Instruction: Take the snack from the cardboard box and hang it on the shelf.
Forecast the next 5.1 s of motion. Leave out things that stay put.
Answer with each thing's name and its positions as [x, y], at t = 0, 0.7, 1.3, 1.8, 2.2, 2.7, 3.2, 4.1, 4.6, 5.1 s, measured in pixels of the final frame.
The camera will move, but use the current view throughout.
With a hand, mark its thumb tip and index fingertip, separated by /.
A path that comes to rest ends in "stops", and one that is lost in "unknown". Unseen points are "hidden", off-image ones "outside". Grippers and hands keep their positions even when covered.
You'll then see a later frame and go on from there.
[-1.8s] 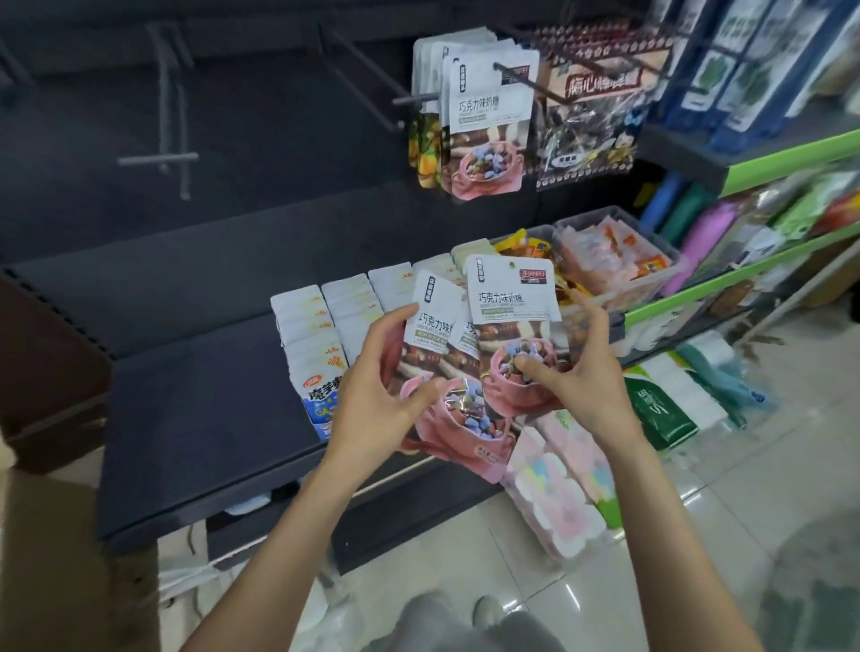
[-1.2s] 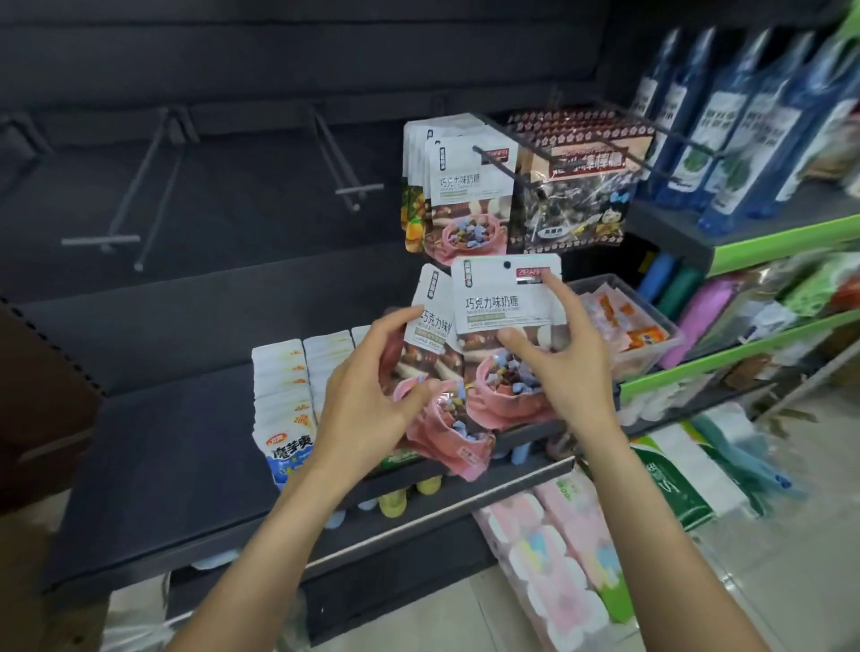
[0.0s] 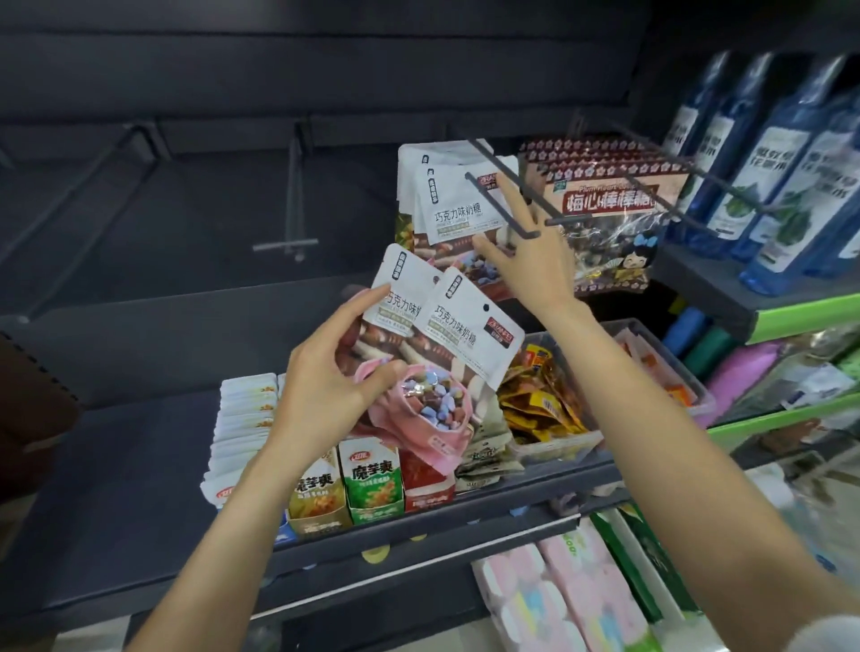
white and pink chocolate candy pouch: [450, 366] [545, 370] [530, 296] [507, 250] [481, 229] [477, 237] [477, 237] [477, 237] hidden hidden
white and pink chocolate candy pouch: [392, 323] [463, 367] [418, 375] [409, 363] [415, 342] [468, 348] [564, 343] [557, 309] [478, 238] [487, 231]
white and pink chocolate candy pouch: hidden hidden [472, 402] [459, 389] [464, 372] [516, 390] [456, 387] [446, 385] [401, 383] [471, 349]
left hand: [410, 368]/[394, 290] [464, 384]/[433, 308] [411, 390]/[388, 316] [404, 381]/[380, 305] [411, 362]/[387, 291] [459, 361]/[427, 288] [430, 367]/[435, 316] [416, 365]/[414, 315] [376, 362]/[367, 317] [436, 345]/[406, 297]
right hand: [479, 236]/[505, 201] [574, 338]/[580, 320] [558, 246]/[549, 229] [528, 220]/[520, 188] [504, 203]/[517, 174] [491, 340]/[519, 321] [601, 290]/[590, 255] [601, 260]/[582, 218] [481, 240]/[507, 191] [529, 335]/[546, 311]

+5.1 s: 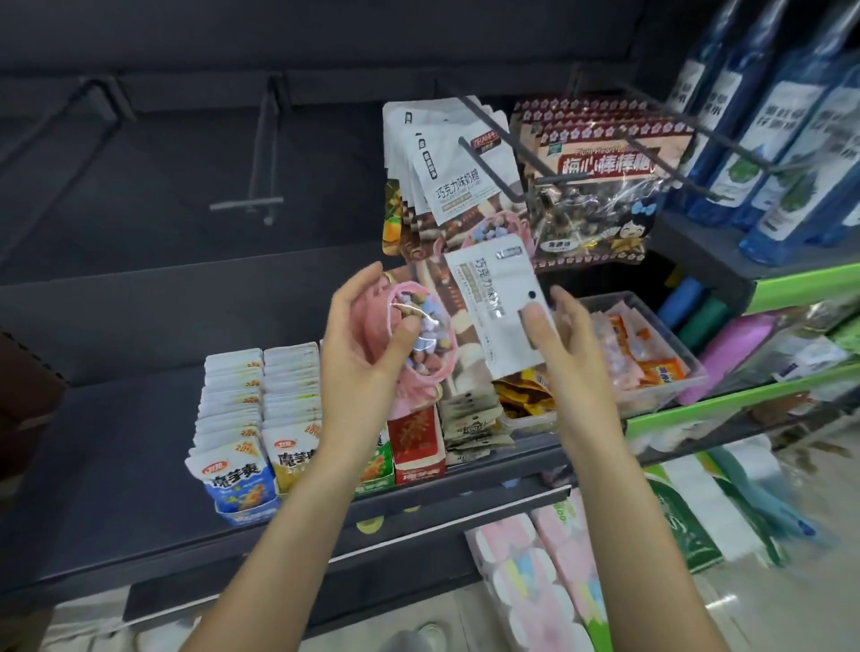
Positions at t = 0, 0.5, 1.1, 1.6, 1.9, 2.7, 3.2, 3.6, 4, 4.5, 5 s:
white and pink chocolate candy pouch: [457, 320] [522, 301] [467, 271] [457, 201] [456, 211] [468, 206] stops
left hand: [421, 317]/[389, 266] [499, 313]/[469, 233] [439, 247]/[455, 175] [431, 216]/[416, 130] [432, 229]/[423, 148] [160, 624]/[180, 570] outside outside outside outside outside
right hand: [519, 306]/[538, 282] [563, 263]/[619, 223] [521, 253]/[540, 211] [459, 221]/[484, 176] [467, 234]/[494, 193] [271, 538]/[278, 538] outside outside outside outside outside

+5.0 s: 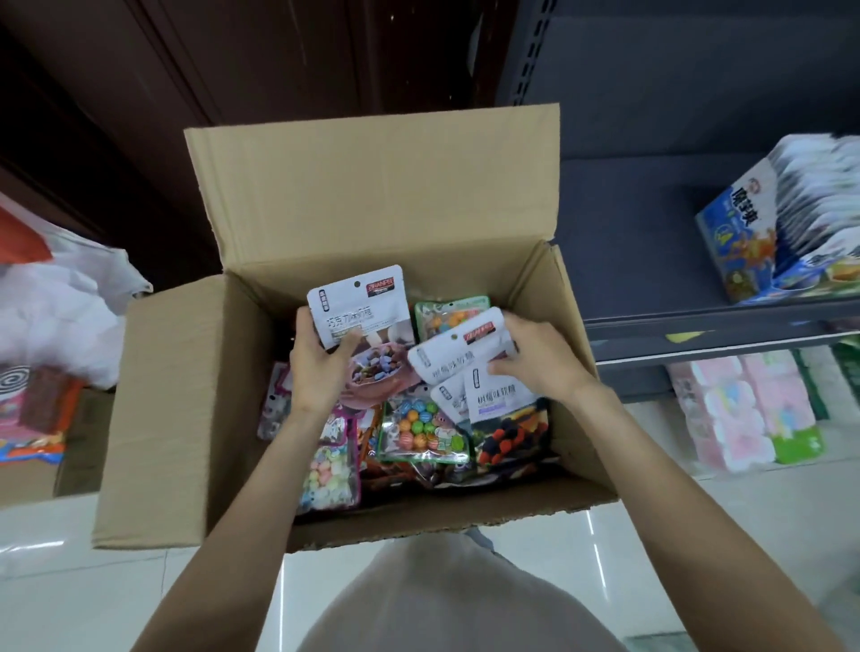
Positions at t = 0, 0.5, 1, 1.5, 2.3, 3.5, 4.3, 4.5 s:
white and pink chocolate candy pouch: [367, 336] [388, 319] [825, 479] outside outside outside stops
raspberry gummy pouch: [464, 350] [639, 318] outside outside outside outside outside outside
coconut gummy pouch: [453, 398] [538, 351] [848, 468] outside outside outside outside hidden
raspberry gummy pouch: [507, 414] [569, 400] outside outside outside outside outside outside
left hand: [356, 331]/[334, 309] [371, 298]/[344, 271] [829, 442]/outside outside outside outside outside outside
right hand: [486, 365]/[487, 327] [628, 352]/[646, 345] outside outside outside outside outside outside

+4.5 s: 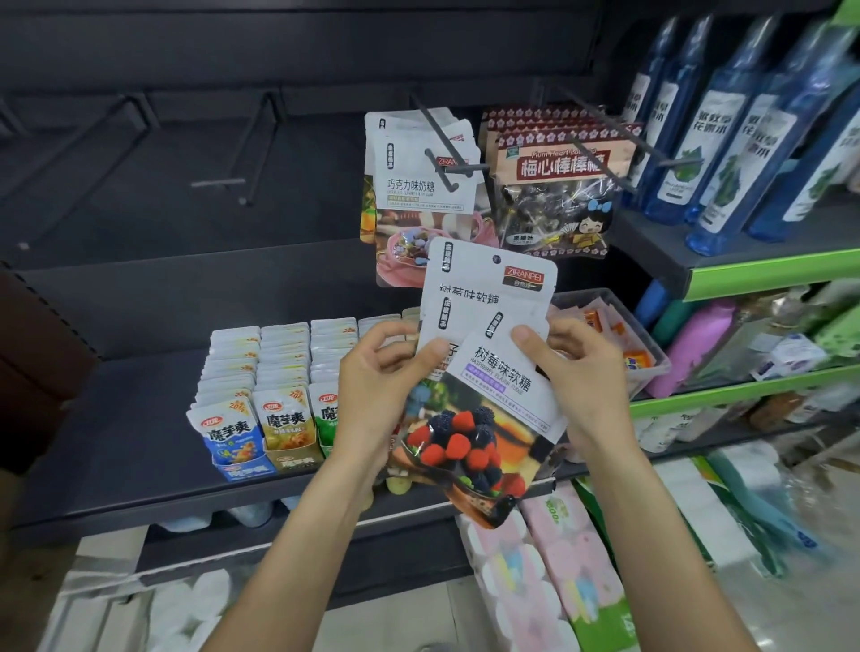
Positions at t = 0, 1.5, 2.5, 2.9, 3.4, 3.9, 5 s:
raspberry gummy pouch: [477, 302] [440, 243] [432, 136] [432, 136] [432, 136] [432, 136] hidden
coconut gummy pouch: hidden [444, 301] [424, 322] [442, 263] [443, 254] [426, 226] [407, 142]
raspberry gummy pouch: [484, 410] [505, 341] [499, 346] [543, 335] [540, 330] [501, 293] [419, 246]
left hand: [445, 340]/[427, 328] [426, 187]/[422, 178] [429, 262]/[439, 262] [415, 183]/[414, 206] [413, 177]/[404, 207] [402, 163]/[377, 173] [410, 238]/[417, 180]
right hand: [512, 328]/[524, 329] [532, 273]/[530, 274] [528, 264]/[527, 267] [565, 260]/[564, 279] [561, 252]/[562, 272] [530, 218]/[530, 228] [466, 181]/[459, 175]

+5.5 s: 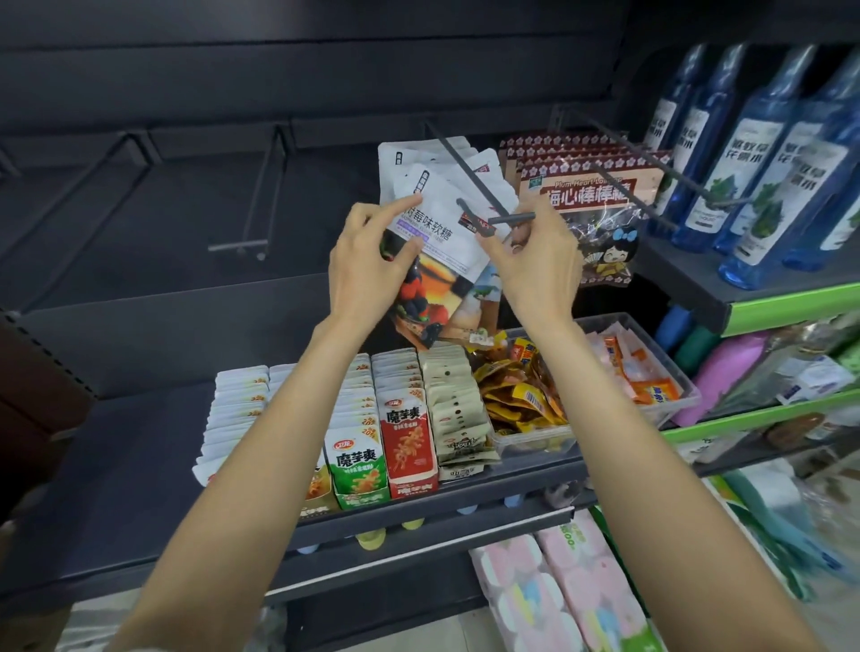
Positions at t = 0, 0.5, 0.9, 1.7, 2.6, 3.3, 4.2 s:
raspberry gummy pouch: [441, 258] [447, 264] [405, 264] stops
left hand: [419, 238]/[415, 195] [410, 278]/[403, 229] [294, 470]/[308, 465] outside outside outside outside
right hand: [480, 229]/[510, 219] [483, 290]/[510, 266] [370, 454]/[365, 447] outside outside outside outside

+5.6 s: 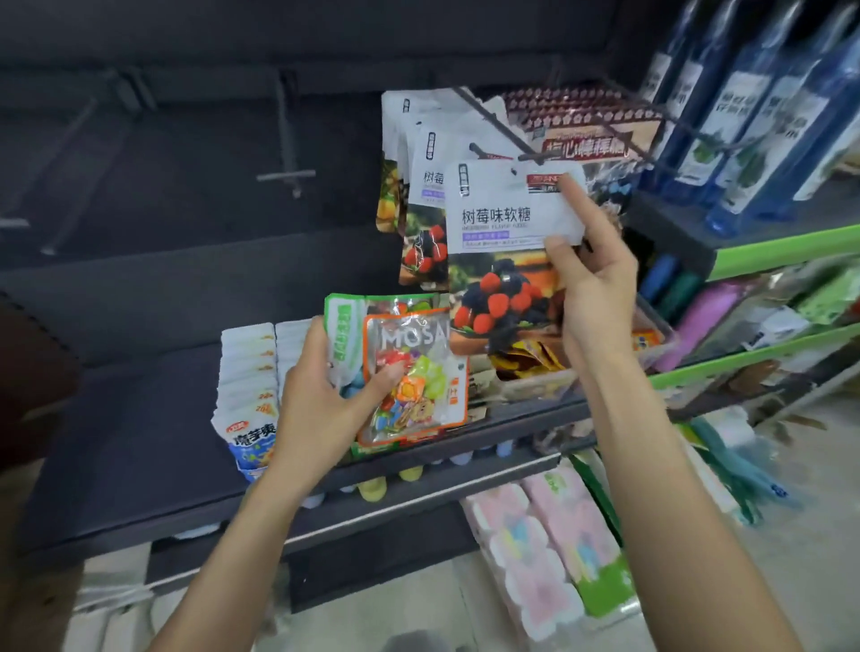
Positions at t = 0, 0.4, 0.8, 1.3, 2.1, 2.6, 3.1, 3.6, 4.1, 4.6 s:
raspberry gummy pouch: [513, 255] [496, 230] [481, 220] stops
green-edged candy ball packet: [352, 347] [348, 344] [352, 347] [342, 344] [245, 373] [185, 400] [170, 394] [229, 370] [110, 345] [101, 322]
orange-edged Mosaic candy packet: [414, 376] [413, 366] [423, 367] [428, 368] [443, 353] [312, 251] [306, 255] [274, 174] [258, 166] [258, 166]
left hand: [401, 366]/[373, 332] [400, 353]/[368, 323] [409, 357]/[376, 327] [409, 354]/[361, 314] [241, 378]/[227, 352] [187, 390]/[126, 334] [170, 379]/[143, 329] [228, 353]/[178, 310] [78, 329]/outside [80, 316]/[2, 244]
right hand: [546, 244]/[561, 184] [532, 216]/[523, 168] [495, 203]/[500, 165] [448, 359]/[474, 301] [454, 311]/[447, 302] [328, 204]/[313, 185] [321, 201]/[307, 175] [310, 208]/[315, 167] [123, 318]/[106, 246] [107, 285]/[93, 227]

